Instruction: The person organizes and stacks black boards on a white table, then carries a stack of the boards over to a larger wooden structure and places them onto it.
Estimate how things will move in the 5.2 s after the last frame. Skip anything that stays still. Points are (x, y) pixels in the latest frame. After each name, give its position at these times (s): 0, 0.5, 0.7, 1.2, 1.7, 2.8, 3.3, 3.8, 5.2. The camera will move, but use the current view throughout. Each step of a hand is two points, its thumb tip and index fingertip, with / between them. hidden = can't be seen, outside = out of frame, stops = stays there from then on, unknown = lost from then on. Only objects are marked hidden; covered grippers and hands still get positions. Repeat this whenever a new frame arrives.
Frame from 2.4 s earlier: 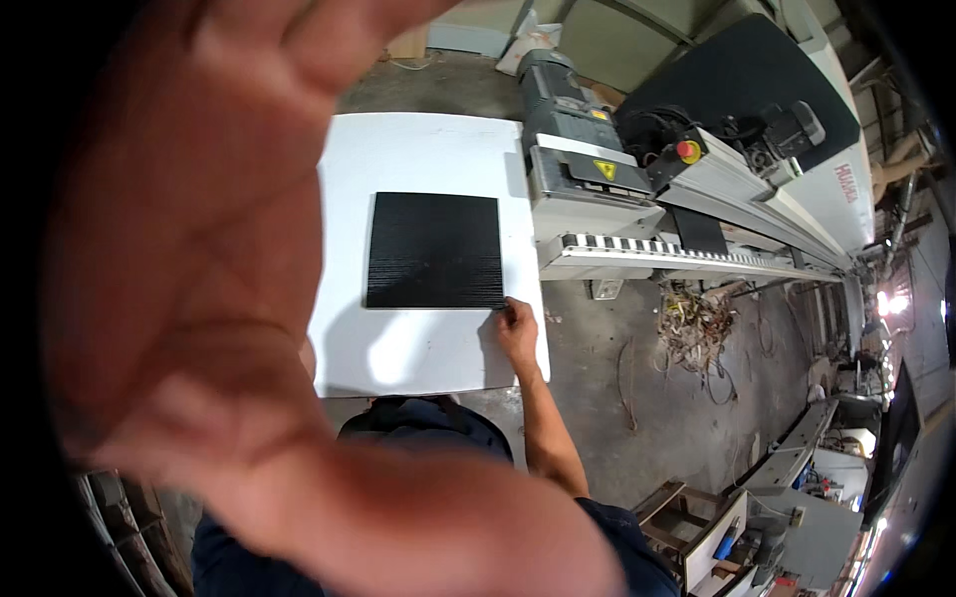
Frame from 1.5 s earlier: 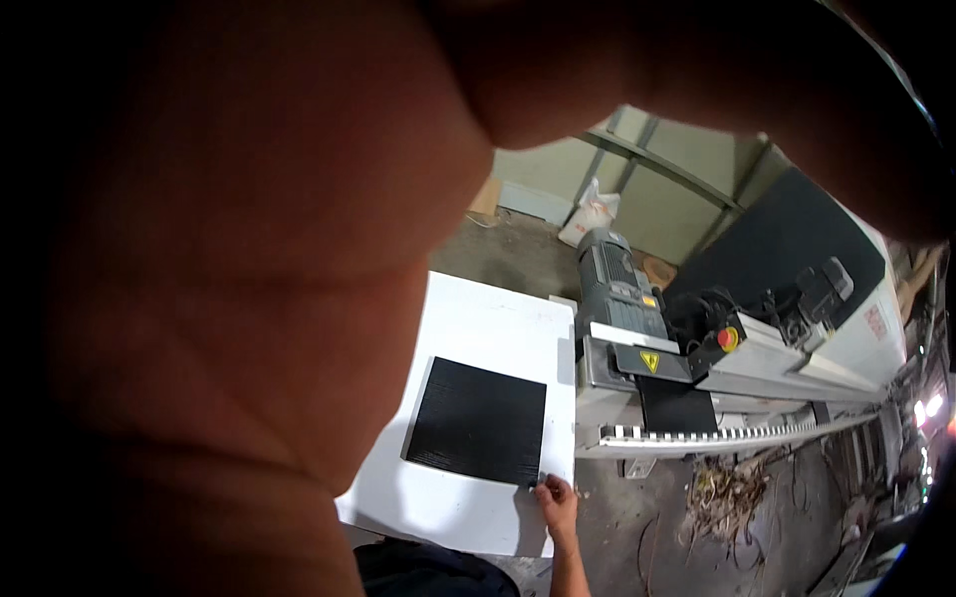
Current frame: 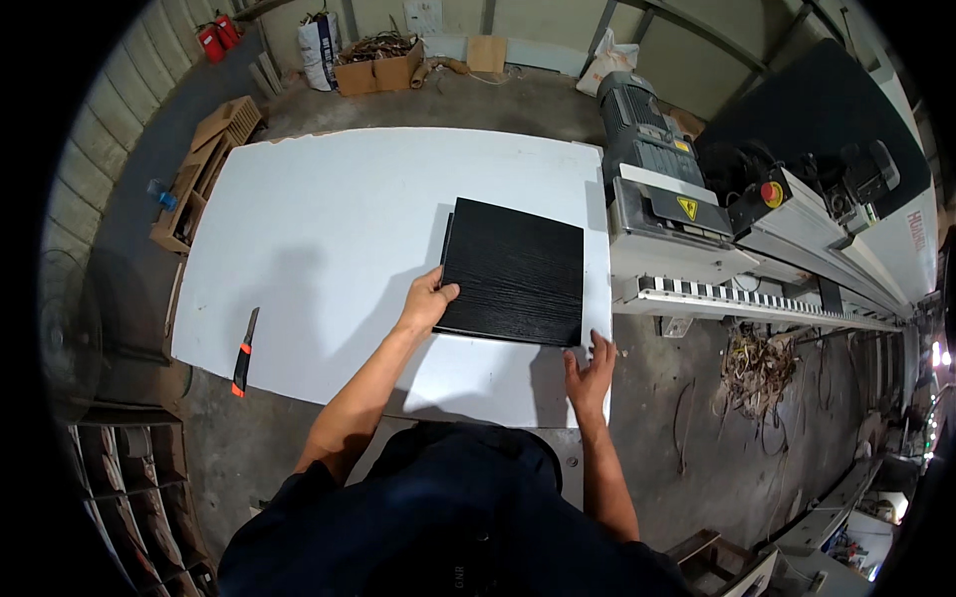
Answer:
black wood-grain board: (514, 272) (511, 277) (509, 277) (508, 274) (506, 274) (513, 273) (495, 267) (495, 267) hidden
black wood-grain board: hidden (787, 276) (787, 276) (787, 276) (787, 276) (787, 276) (787, 276) (597, 249) (503, 277)
left hand: (459, 284)/(460, 265) (453, 335)/(445, 290) (451, 336)/(444, 292) (448, 313)/(438, 289) (451, 316)/(436, 290) (439, 337)/(441, 294) (448, 341)/(444, 295) (524, 311)/(519, 293) (369, 343)/(353, 316)
right hand: (572, 352)/(593, 334) (568, 348)/(580, 328) (569, 349)/(580, 329) (576, 331)/(576, 333) (575, 327)/(574, 329) (561, 351)/(574, 311) (590, 303)/(596, 292) (561, 303)/(557, 308) (517, 379)/(512, 349)

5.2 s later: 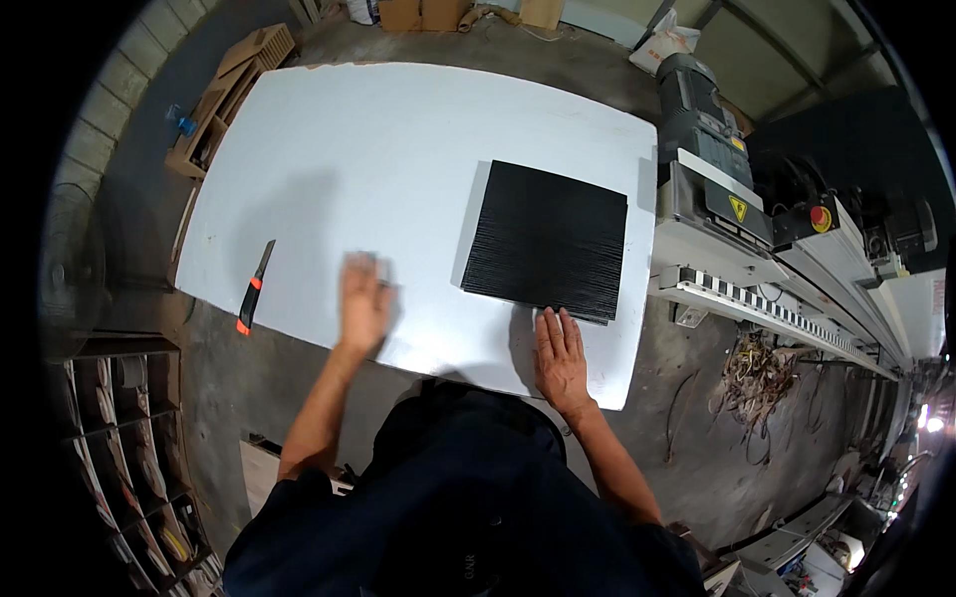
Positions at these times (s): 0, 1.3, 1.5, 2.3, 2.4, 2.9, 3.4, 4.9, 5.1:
orange and black utility knife: (254, 290) (500, 363) (542, 354) (528, 331) (556, 340) (482, 328) (378, 324) (382, 316) (382, 316)
left hand: (390, 290)/(377, 260) (502, 348)/(494, 343) (549, 348)/(540, 334) (530, 336)/(511, 316) (554, 343)/(539, 320) (486, 332)/(470, 313) (411, 302)/(398, 266) (465, 268)/(463, 249) (452, 263)/(448, 242)
right hand: (542, 349)/(542, 318) (594, 321)/(605, 277) (601, 326)/(606, 277) (599, 317)/(603, 276) (599, 317)/(602, 276) (601, 319)/(605, 278) (590, 327)/(615, 290) (593, 291)/(591, 299) (587, 288)/(587, 289)

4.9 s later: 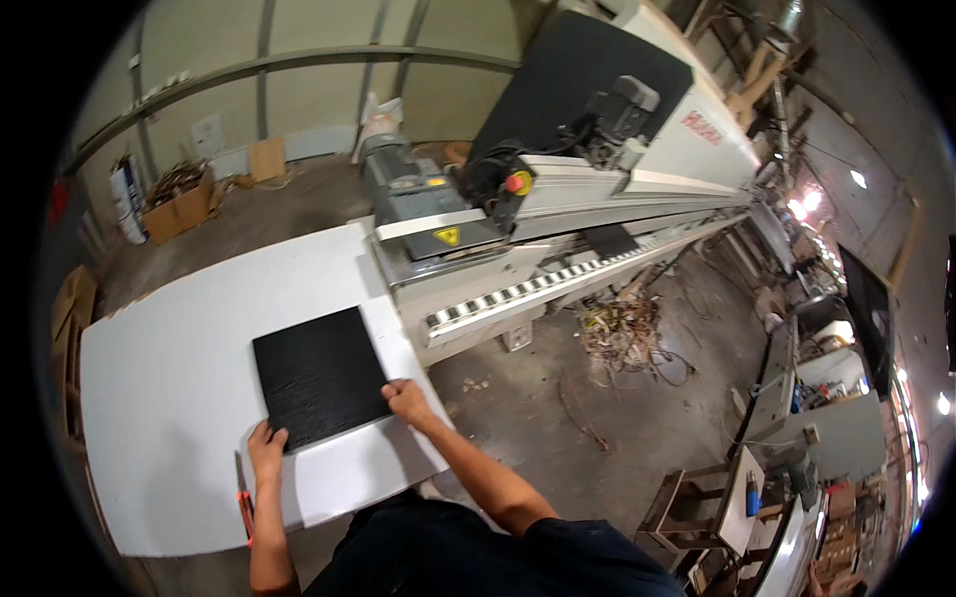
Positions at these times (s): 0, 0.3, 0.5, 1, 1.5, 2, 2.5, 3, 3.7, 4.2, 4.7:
black wood-grain board: (609, 240) (609, 240) (609, 240) (609, 240) (503, 257) (452, 266) (410, 284) (354, 331) (251, 403) (259, 399) (261, 396)
left hand: (279, 434)/(271, 420) (272, 436)/(261, 421) (273, 435)/(265, 420) (275, 453)/(267, 435) (267, 436)/(260, 423) (393, 348)/(389, 342) (413, 345)/(413, 344) (393, 385)/(393, 378) (286, 440)/(262, 414) (296, 455)/(267, 422) (297, 457)/(270, 428)
right hand: (380, 386)/(385, 392) (373, 388)/(377, 388) (381, 392)/(383, 384) (392, 411)/(389, 395) (476, 292)/(498, 305) (449, 318)/(480, 318) (428, 355)/(428, 366) (423, 374)/(420, 397) (405, 402)/(410, 385) (403, 413)/(404, 395) (402, 411)/(404, 394)

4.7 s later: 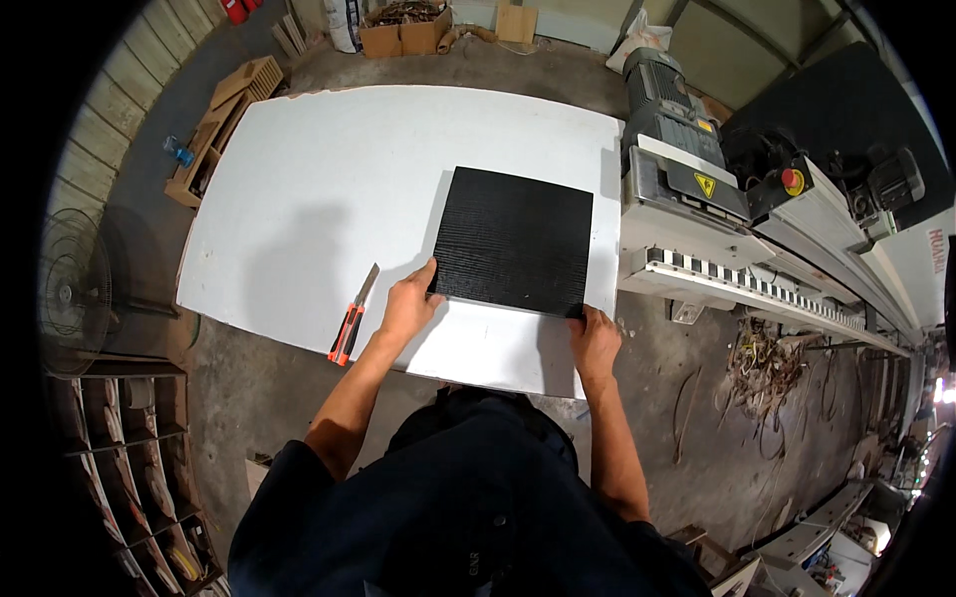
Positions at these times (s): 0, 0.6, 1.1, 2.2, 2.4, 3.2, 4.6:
stack of black boards: (514, 240) (512, 242) (514, 240) (513, 242) (512, 241) (529, 348) (532, 270)
left hand: (441, 301)/(432, 261) (445, 264)/(447, 249) (449, 264)/(449, 251) (447, 266)/(445, 254) (446, 265)/(445, 254) (454, 357)/(450, 324) (447, 280)/(448, 215)
right hand: (574, 321)/(586, 307) (576, 290)/(574, 291) (579, 290)/(578, 288) (579, 289)/(576, 291) (577, 289)/(574, 292) (581, 399)/(578, 403) (581, 334)/(592, 323)

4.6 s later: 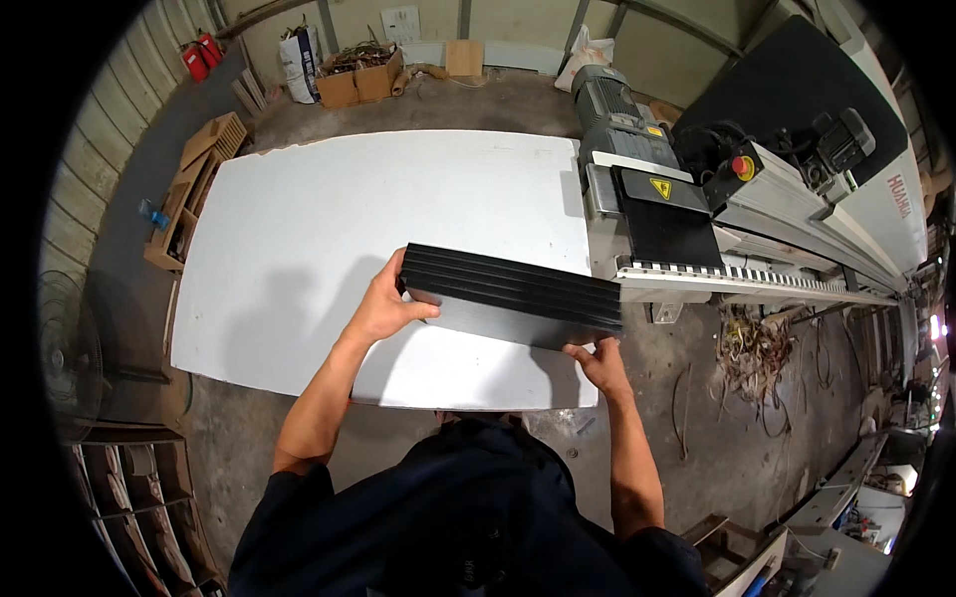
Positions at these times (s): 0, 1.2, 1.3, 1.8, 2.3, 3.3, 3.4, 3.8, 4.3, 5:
stack of black boards: (511, 296) (507, 290) (506, 288) (504, 315) (459, 542) outside outside outside outside outside
left hand: (435, 315)/(428, 255) (443, 311)/(422, 260) (439, 313)/(417, 261) (461, 328)/(449, 277) (450, 522)/(405, 509) outside outside outside outside outside
right hand: (566, 347)/(575, 336) (596, 340)/(603, 317) (590, 340)/(599, 316) (604, 343)/(619, 332) (517, 401)/(499, 365) outside outside outside outside outside

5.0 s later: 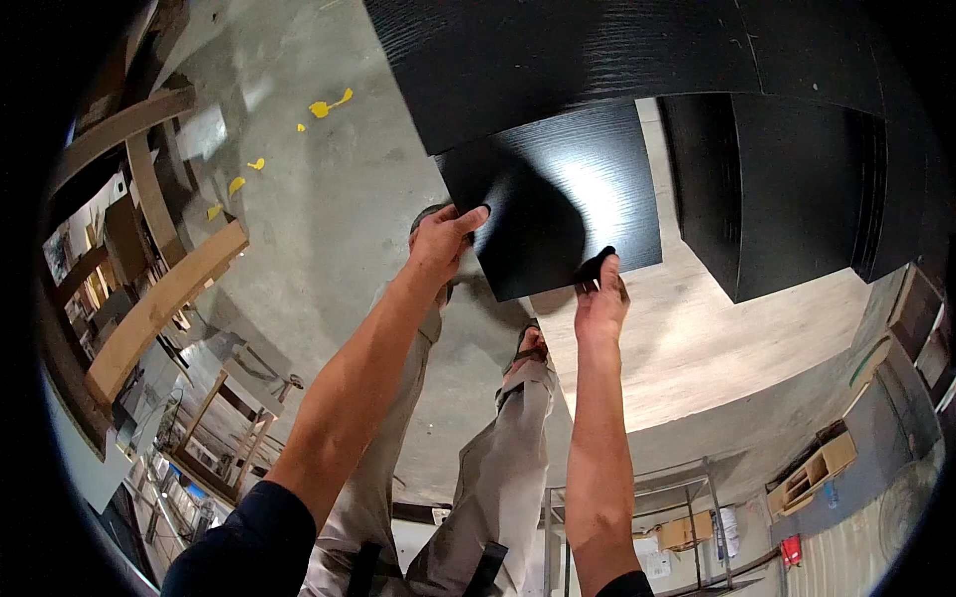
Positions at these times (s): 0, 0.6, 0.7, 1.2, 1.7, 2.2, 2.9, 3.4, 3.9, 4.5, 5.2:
stack of black boards: (556, 201) (595, 190) (601, 191) (600, 186) (600, 186) (600, 186) (600, 186) hidden hidden hidden hidden
left hand: (483, 211)/(481, 209) (512, 195)/(506, 193) (514, 198)/(507, 197) (399, 374)/(390, 369) (403, 477)/(399, 465) (439, 490)/(435, 468) outside outside outside outside outside
right hand: (613, 257)/(609, 266) (640, 238)/(630, 249) (641, 238)/(631, 247) (562, 422)/(563, 417) (567, 530)/(560, 523) (480, 547)/(481, 536) outside outside outside outside outside

